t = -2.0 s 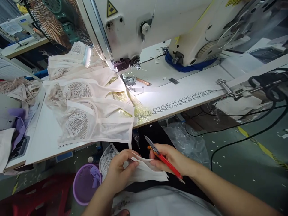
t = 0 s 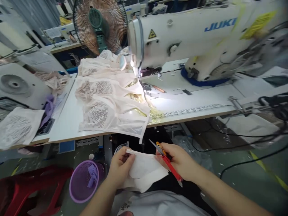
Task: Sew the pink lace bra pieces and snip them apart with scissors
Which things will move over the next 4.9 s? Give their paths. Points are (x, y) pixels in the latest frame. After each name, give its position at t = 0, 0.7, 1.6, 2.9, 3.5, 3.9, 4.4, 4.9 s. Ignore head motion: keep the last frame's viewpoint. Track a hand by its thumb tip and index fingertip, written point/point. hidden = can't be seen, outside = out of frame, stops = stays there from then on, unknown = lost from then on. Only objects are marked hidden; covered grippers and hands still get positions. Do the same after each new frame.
red and orange handled scissors: (166, 160) (175, 153) (177, 156) (199, 165) (196, 163) (197, 162) (198, 165) (202, 164)
pale pink lace bra piece: (142, 170) (154, 163) (144, 163) (157, 159) (156, 161) (158, 161) (157, 162) (155, 162)
left hand: (135, 154)/(133, 157) (164, 151)/(165, 154) (153, 145)/(148, 149) (167, 144)/(159, 139) (163, 146)/(160, 152) (167, 145)/(161, 152) (167, 147)/(160, 153) (167, 147)/(164, 154)
right hand: (155, 155)/(167, 159) (166, 149)/(178, 152) (161, 155)/(163, 151) (192, 177)/(205, 169) (186, 171)/(204, 169) (189, 173)/(207, 167) (186, 170)/(207, 169) (178, 166)/(183, 156)

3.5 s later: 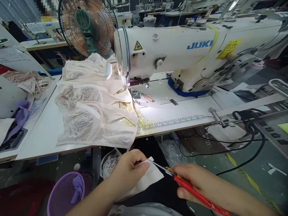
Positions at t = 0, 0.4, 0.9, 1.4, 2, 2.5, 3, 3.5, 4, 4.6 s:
red and orange handled scissors: (181, 180) (182, 179) (183, 181) (186, 186) (170, 173) (197, 192) (232, 169) (130, 127) (152, 189) (168, 188)
pale pink lace bra piece: (142, 180) (143, 181) (142, 182) (136, 181) (135, 178) (139, 170) (144, 168) (145, 155) stops
pale pink lace bra piece: (94, 126) (94, 126) (94, 126) (94, 126) (94, 126) (94, 126) (94, 126) (98, 130) (106, 186) (123, 193)
left hand: (149, 164)/(146, 171) (153, 163)/(147, 171) (153, 165)/(146, 172) (152, 165)/(150, 172) (146, 167)/(144, 148) unknown
right hand: (172, 190)/(189, 186) (174, 193)/(191, 185) (172, 187)/(191, 186) (163, 190)/(169, 176) (167, 167)/(175, 176) (181, 180)/(195, 186) (221, 162)/(222, 163) (131, 129)/(134, 128) (150, 197)/(155, 192) (163, 204)/(157, 192)

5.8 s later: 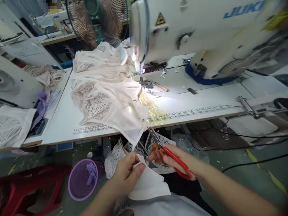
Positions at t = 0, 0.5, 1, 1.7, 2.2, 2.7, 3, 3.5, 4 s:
red and orange handled scissors: (166, 152) (182, 158) (186, 161) (190, 159) (187, 159) (179, 174) (184, 168) (183, 161) (191, 179)
pale pink lace bra piece: (140, 179) (162, 169) (157, 163) (153, 165) (150, 168) (157, 170) (157, 170) (155, 172) (153, 175)
left hand: (143, 163)/(140, 169) (155, 158)/(155, 155) (153, 153)/(153, 160) (146, 155)/(147, 161) (145, 154)/(145, 160) (160, 175)/(164, 170) (160, 163)/(159, 169) (159, 158)/(152, 168) (162, 160)/(154, 168)
right hand: (161, 160)/(157, 163) (171, 165)/(175, 162) (171, 160)/(176, 160) (173, 158)/(173, 156) (170, 158)/(172, 162) (165, 168)/(170, 171) (168, 169)/(168, 165) (169, 165)/(171, 164) (187, 194)/(197, 184)

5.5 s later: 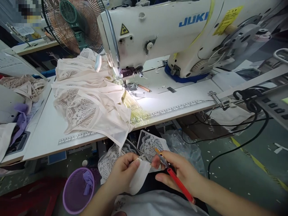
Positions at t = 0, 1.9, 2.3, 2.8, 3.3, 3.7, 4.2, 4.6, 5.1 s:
red and orange handled scissors: (171, 172) (210, 141) (128, 125) (156, 174) (149, 168) (144, 164) (141, 159) (147, 157) (155, 154)
pale pink lace bra piece: (137, 175) (146, 148) stops
pale pink lace bra piece: (92, 114) (92, 114) (100, 118) (122, 177) (128, 188) (124, 198) (124, 192) (138, 177) (141, 172)
left hand: (142, 159)/(138, 168) (99, 152)/(102, 148) (75, 103)/(74, 99) (60, 191)/(64, 198) (129, 167)/(136, 173) (123, 179)/(123, 188) (123, 173)/(128, 181) (134, 162)/(137, 149) (136, 157)/(135, 157)
right hand: (155, 175)/(159, 169) (180, 140)/(176, 135) (127, 125)/(133, 126) (153, 178)/(157, 181) unknown

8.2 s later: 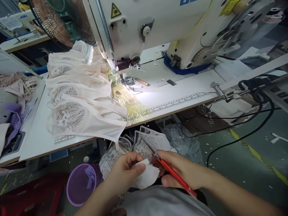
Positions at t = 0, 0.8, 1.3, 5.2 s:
red and orange handled scissors: (166, 166) (176, 170) (179, 162) (156, 171)
pale pink lace bra piece: (143, 174) (142, 172) (142, 170) (150, 142)
pale pink lace bra piece: (85, 119) (85, 119) (85, 119) (132, 168)
left hand: (149, 165)/(144, 168) (147, 160)/(142, 163) (146, 159)/(142, 163) (135, 156)/(140, 148)
right hand: (160, 183)/(162, 171) (169, 185)/(183, 174) (162, 171)/(169, 164) (149, 182)/(144, 175)

